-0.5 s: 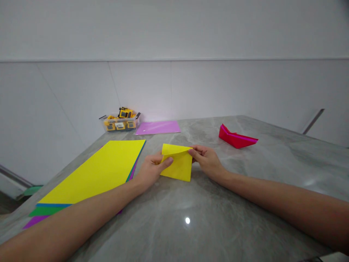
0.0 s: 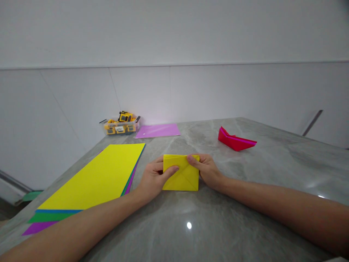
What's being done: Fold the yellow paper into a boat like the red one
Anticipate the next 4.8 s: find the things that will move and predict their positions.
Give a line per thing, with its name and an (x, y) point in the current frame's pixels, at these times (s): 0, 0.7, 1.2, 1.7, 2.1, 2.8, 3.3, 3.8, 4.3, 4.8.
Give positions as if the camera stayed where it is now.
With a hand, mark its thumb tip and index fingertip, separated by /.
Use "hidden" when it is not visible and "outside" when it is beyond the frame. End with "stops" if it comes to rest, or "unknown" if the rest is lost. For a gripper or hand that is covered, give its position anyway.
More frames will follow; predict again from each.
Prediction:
folded yellow paper: (181, 172) (175, 157) (177, 158) (170, 169) (172, 172) (181, 215) (181, 221) (189, 222) (190, 211) (186, 202)
left hand: (177, 168)/(179, 172) (169, 156)/(173, 151) (163, 160)/(164, 147) (171, 164)/(172, 162) (168, 164)/(171, 159) (181, 174)/(182, 177) (181, 180)/(180, 184) (184, 180)/(182, 186) (187, 195)/(184, 198) (182, 177)/(177, 180)
right hand: (187, 157)/(183, 167) (183, 169)/(180, 167) (182, 167)/(181, 164) (186, 167)/(180, 157) (185, 164)/(185, 160) (182, 181)/(175, 163) (180, 188)/(172, 167) (177, 192)/(172, 166) (181, 182)/(175, 159) (181, 172)/(182, 170)

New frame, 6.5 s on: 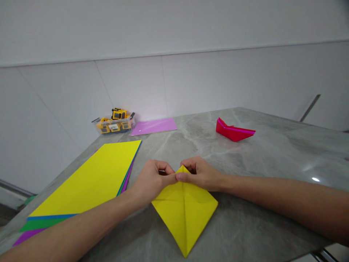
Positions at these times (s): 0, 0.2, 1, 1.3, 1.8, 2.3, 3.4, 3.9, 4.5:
folded yellow paper: (184, 208) (186, 213) (181, 175) (178, 175) (177, 176) (174, 171) (176, 176) (178, 176) (178, 171)
left hand: (184, 177)/(173, 183) (185, 181)/(173, 185) (180, 172)/(181, 160) (178, 173)/(178, 163) (177, 172)/(176, 164) (172, 168)/(173, 168) (175, 169)/(177, 170) (177, 169)/(175, 164) (181, 171)/(179, 168)
right hand: (175, 176)/(190, 179) (178, 180)/(193, 185) (185, 150)/(187, 166) (182, 158)/(186, 170) (186, 153)/(190, 169) (183, 155)/(189, 166) (185, 155)/(194, 169) (181, 160)/(186, 173) (183, 155)/(184, 167)

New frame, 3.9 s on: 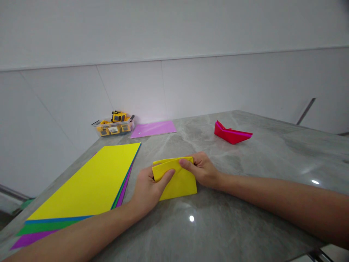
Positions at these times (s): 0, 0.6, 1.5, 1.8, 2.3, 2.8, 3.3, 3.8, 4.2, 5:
folded yellow paper: (176, 178) (176, 174) (173, 172) (174, 173) (174, 174) (177, 173) (173, 164) (179, 162) (167, 158) (177, 160)
left hand: (175, 171)/(173, 167) (179, 174)/(178, 170) (170, 170)/(169, 174) (170, 170)/(169, 175) (172, 166)/(153, 158) (178, 172)/(179, 166) (175, 168)/(178, 167) (176, 167)/(179, 169) (160, 165)/(165, 164) (174, 169)/(172, 160)
right hand: (179, 162)/(185, 176) (181, 157)/(183, 169) (179, 161)/(181, 172) (181, 159)/(186, 173) (181, 151)/(186, 165) (184, 147)/(192, 159) (182, 151)/(180, 155) (183, 146)/(182, 152) (188, 154)/(180, 151) (181, 154)/(177, 151)

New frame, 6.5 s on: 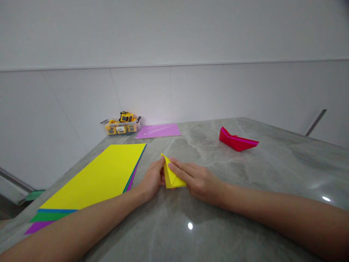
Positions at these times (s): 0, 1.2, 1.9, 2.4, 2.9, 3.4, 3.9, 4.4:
folded yellow paper: (173, 175) (178, 186) (182, 164) (187, 171) (186, 170) (186, 170) (190, 180) (192, 183)
left hand: (166, 156)/(175, 167) (171, 170)/(176, 173) (182, 169)/(177, 178) (181, 173)/(184, 190) (184, 180)/(183, 187) (181, 176)/(178, 190) (183, 181)/(172, 193) (184, 185)/(173, 198)
right hand: (186, 177)/(170, 165) (174, 193)/(168, 182) (181, 165)/(180, 166) (186, 165)/(179, 170) (185, 163)/(181, 166) (184, 167)/(181, 170) (187, 165)/(185, 173) (187, 167)/(192, 179)

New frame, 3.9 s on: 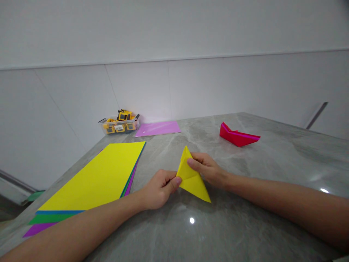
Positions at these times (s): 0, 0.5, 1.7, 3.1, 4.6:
folded yellow paper: (191, 177) (193, 180) (194, 190) (197, 193) (182, 179)
left hand: (183, 178)/(173, 191) (185, 183)/(174, 196) (187, 183)/(182, 196) (189, 189)/(183, 202) (176, 169)/(175, 178)
right hand: (187, 162)/(185, 170) (187, 164)/(192, 176) (185, 162)/(179, 172) (182, 156)/(183, 174) (178, 170)/(195, 184)

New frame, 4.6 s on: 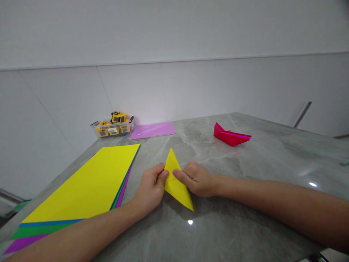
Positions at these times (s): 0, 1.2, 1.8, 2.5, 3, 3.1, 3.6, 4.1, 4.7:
folded yellow paper: (177, 180) (170, 173) (163, 164) (160, 161) (163, 165) (164, 167) (167, 175) (166, 175) (174, 186)
left hand: (170, 171)/(170, 180) (170, 166)/(170, 170) (163, 159)/(162, 165) (158, 157)/(160, 160) (161, 157)/(164, 159) (163, 159)/(166, 160) (165, 165)/(171, 163) (165, 165)/(169, 167) (178, 172)/(177, 178)
right hand: (172, 173)/(190, 185) (170, 182)/(189, 193) (170, 178)/(187, 192) (172, 176)/(188, 189) (180, 162)/(191, 193) (177, 169)/(189, 194) (178, 194)/(190, 201) (170, 192)/(188, 206) (170, 178)/(177, 194)

